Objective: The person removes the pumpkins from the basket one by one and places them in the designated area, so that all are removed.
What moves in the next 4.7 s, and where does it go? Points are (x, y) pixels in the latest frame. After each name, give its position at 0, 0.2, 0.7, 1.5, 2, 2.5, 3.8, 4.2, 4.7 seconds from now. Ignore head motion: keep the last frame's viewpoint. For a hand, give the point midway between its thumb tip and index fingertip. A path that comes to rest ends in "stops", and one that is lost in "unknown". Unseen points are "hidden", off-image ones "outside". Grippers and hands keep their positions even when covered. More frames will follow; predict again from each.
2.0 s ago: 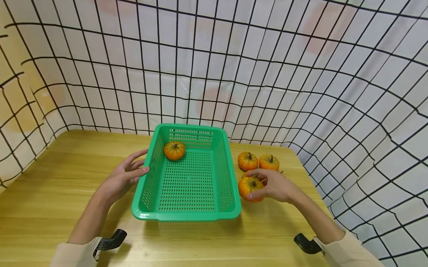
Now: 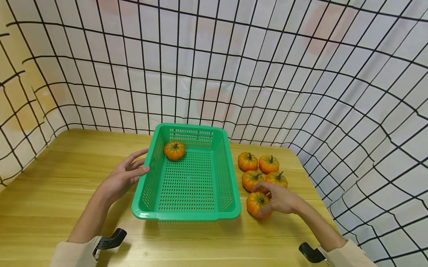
right hand: (257, 202) (257, 202) (257, 202) (257, 200) (258, 189) (250, 170) (205, 143) (193, 145) (184, 146)

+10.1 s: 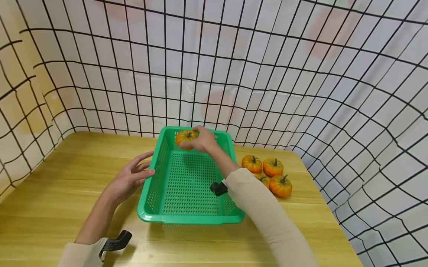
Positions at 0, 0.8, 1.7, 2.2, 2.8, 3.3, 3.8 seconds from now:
small orange pumpkin: (187, 139) (212, 140) (242, 150) (258, 159) (274, 174) (285, 187) (288, 201)
right hand: (191, 136) (214, 138) (243, 149) (260, 156) (276, 171) (287, 184) (290, 197)

